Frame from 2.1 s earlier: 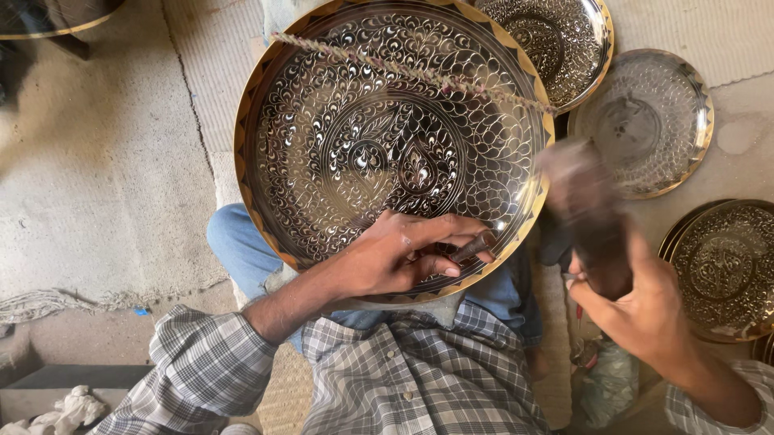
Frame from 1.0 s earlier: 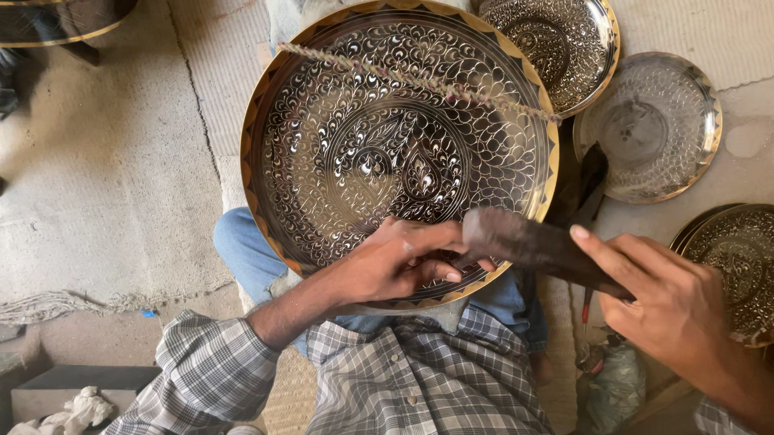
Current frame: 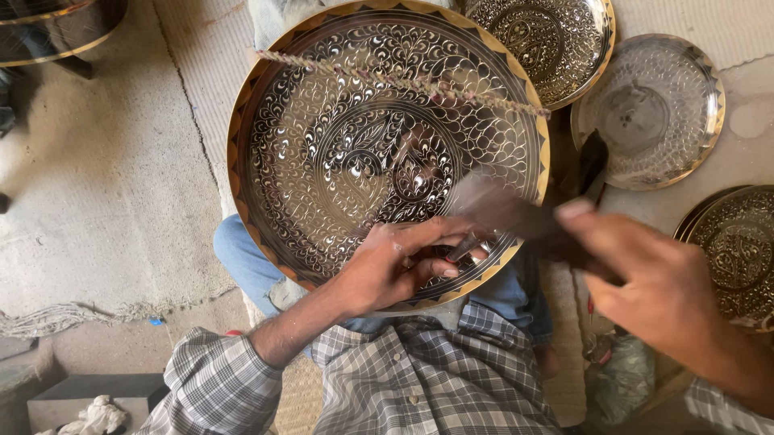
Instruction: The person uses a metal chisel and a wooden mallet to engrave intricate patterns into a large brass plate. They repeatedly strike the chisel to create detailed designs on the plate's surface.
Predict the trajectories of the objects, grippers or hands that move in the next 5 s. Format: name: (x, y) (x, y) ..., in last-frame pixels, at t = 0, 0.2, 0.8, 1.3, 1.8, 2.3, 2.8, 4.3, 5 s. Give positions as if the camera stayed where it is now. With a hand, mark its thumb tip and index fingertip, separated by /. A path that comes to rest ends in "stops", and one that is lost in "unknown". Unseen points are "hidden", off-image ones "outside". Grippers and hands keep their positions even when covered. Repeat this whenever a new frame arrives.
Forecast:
dark wooden mallet: (544, 230) (558, 233) (598, 227) (630, 227) (530, 228) (541, 226) (589, 197) (568, 207) (570, 221)
small metal chisel: (463, 245) (435, 225) (461, 245) (466, 245) (461, 245) (467, 244) (467, 245) (460, 234) (454, 234)
left hand: (447, 265)/(474, 223) (437, 243)/(453, 207) (451, 262)/(474, 223) (453, 263)/(478, 225) (450, 262)/(470, 233) (446, 257)/(480, 227) (450, 260)/(479, 224) (446, 249)/(465, 216) (452, 251)/(465, 219)
right hand: (590, 271)/(576, 209) (551, 270)/(591, 218) (535, 280)/(561, 260) (580, 268)/(624, 217) (568, 264)/(590, 202) (568, 262)/(575, 196) (571, 268)/(571, 196) (585, 252)/(600, 210) (512, 271)/(547, 237)

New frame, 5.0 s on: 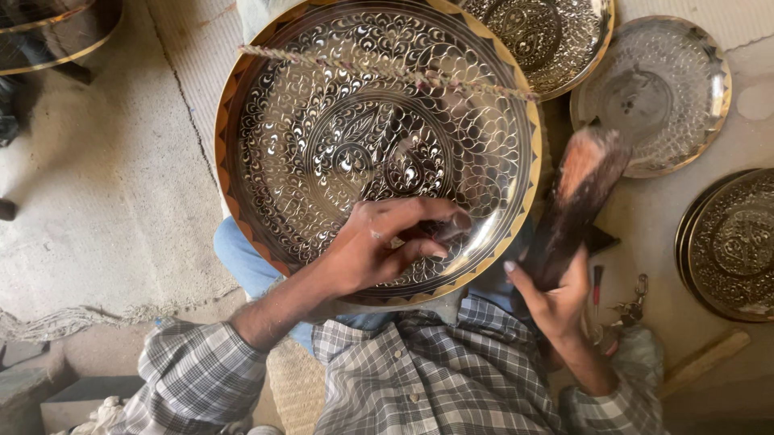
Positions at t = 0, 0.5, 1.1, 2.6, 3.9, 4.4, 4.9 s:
dark wooden mallet: (571, 215) (666, 203) (572, 197) (597, 182) (526, 208) (566, 229) (652, 212)
small metal chisel: (449, 228) (454, 227) (459, 228) (461, 231) (446, 224) (446, 210) (460, 226)
left hand: (447, 246)/(460, 213) (447, 246)/(462, 210) (444, 245)/(465, 210) (448, 247)/(468, 211) (443, 232)/(458, 211) (442, 229)/(454, 183) (448, 235)/(472, 211)
right hand: (513, 267)/(548, 231) (588, 258)/(637, 219) (572, 246)/(601, 174) (587, 250)/(612, 165) (583, 250)/(557, 186) (509, 262)/(544, 228) (587, 254)/(656, 207)

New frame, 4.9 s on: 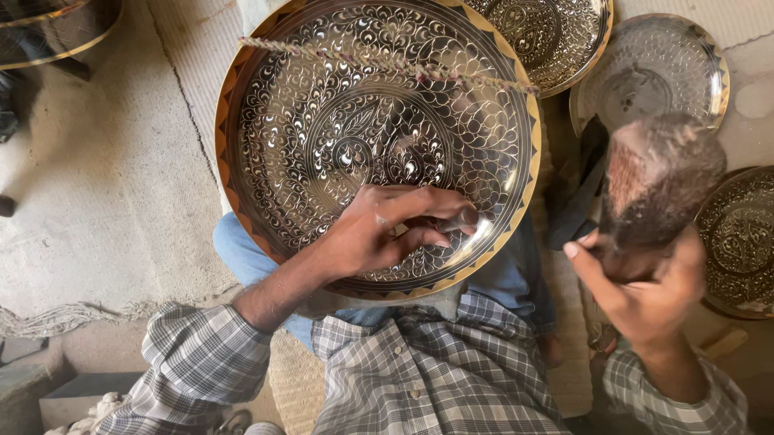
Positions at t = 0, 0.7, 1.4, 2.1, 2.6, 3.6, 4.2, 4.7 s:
dark wooden mallet: (647, 205) (553, 203) (584, 178) (526, 209) (582, 193) (642, 242) (612, 229) (560, 227)
small metal chisel: (456, 221) (460, 219) (462, 222) (456, 225) (459, 208) (474, 220) (476, 226) (475, 228)
left hand: (444, 231)/(468, 206) (439, 229)/(470, 201) (445, 240)/(466, 206) (452, 244)/(476, 218) (450, 229)/(465, 191) (460, 235)/(493, 204) (457, 239)/(493, 215) (457, 235)/(492, 216)
right hand: (583, 249)/(651, 201) (566, 245)/(584, 185) (566, 242)/(578, 179) (576, 241)/(590, 174) (579, 232)/(596, 182) (552, 271)/(587, 246) (569, 256)/(617, 219) (570, 262)/(603, 225)

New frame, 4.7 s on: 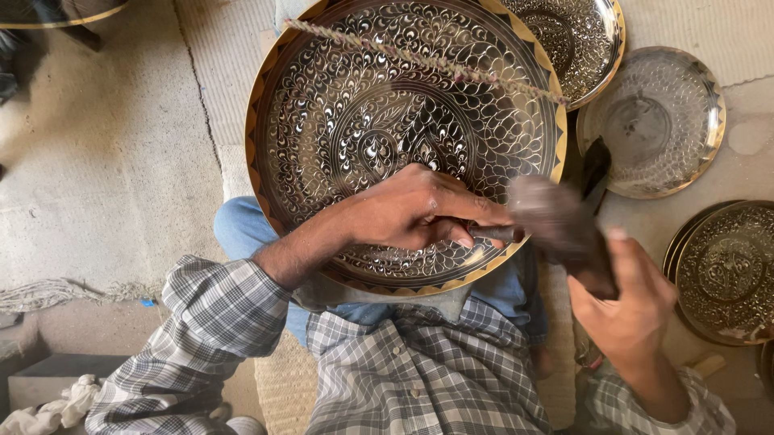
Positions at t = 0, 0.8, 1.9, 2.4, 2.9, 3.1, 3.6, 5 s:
dark wooden mallet: (571, 239) (567, 242) (571, 228) (579, 230) (699, 282) (634, 225) (551, 223) (597, 211)
small metal chisel: (493, 232) (491, 233) (492, 203) (495, 213) (497, 221) (499, 222) (491, 224) (484, 191)
left hand: (474, 237)/(512, 221) (475, 237)/(510, 224) (483, 219)/(507, 189) (479, 227)/(509, 198) (474, 233)/(510, 207) (476, 236)/(510, 209) (476, 237)/(507, 217) (477, 212)/(493, 170)
right hand: (576, 274)/(616, 240) (592, 267)/(608, 227) (573, 270)/(608, 220) (519, 273)/(573, 236) (598, 277)/(684, 260) (573, 266)/(605, 231) (575, 261)/(613, 212) (599, 243)/(645, 191)

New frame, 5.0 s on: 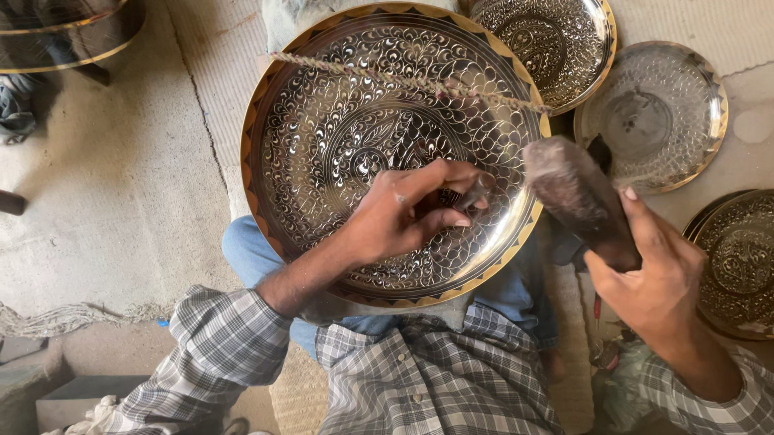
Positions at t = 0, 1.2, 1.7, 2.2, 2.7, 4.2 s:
dark wooden mallet: (588, 208) (612, 235) (603, 198) (535, 172) (517, 104) (513, 148)
small metal chisel: (470, 196) (437, 164) (430, 183) (447, 196) stops
left hand: (465, 217)/(477, 174) (444, 188)/(447, 146) (448, 202)/(428, 161) (461, 211)/(447, 178) stops
right hand: (593, 239)/(632, 185) (541, 254)/(566, 239) (544, 252)/(574, 228) (558, 216)/(578, 137) (576, 182)/(558, 103) (577, 165)/(528, 111)

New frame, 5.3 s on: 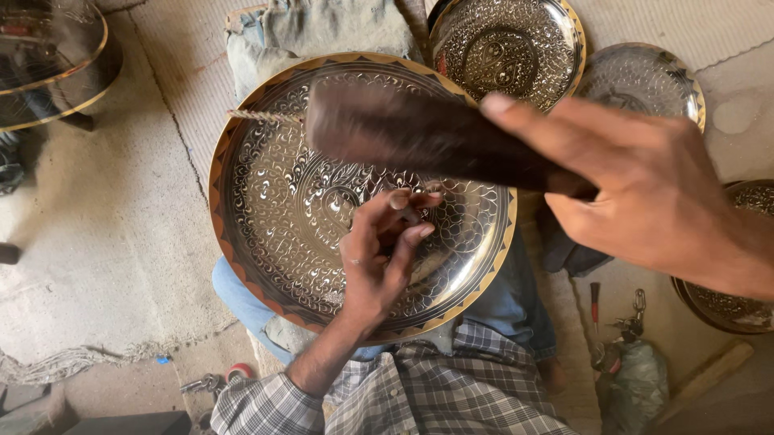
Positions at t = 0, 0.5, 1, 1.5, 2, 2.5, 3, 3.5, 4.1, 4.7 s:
dark wooden mallet: (466, 143) (484, 178) (463, 146) (469, 161) (483, 191) (476, 160) (493, 191) (478, 149) (487, 190) (466, 190)
small metal chisel: (406, 210) (405, 216) (415, 220) (417, 218) (419, 228) (421, 218) (424, 228) (416, 217) (409, 232) (415, 232)
left hand: (419, 229)/(404, 203) (418, 226)/(400, 204) (427, 234)/(414, 203) (432, 236)/(420, 206) (432, 235)/(422, 209) (428, 238)/(420, 206) (428, 245)/(424, 224) (428, 234)/(415, 203) (423, 243)/(398, 218) (428, 244)/(403, 227)
right hand: (539, 181)/(496, 106) (564, 175)/(475, 154) (538, 187)/(523, 115) (530, 195)/(486, 138) (543, 197)/(486, 148) (540, 203)/(495, 136) (566, 198)/(498, 152) (549, 192)/(496, 141) (559, 173)/(474, 169) (540, 189)/(465, 169)

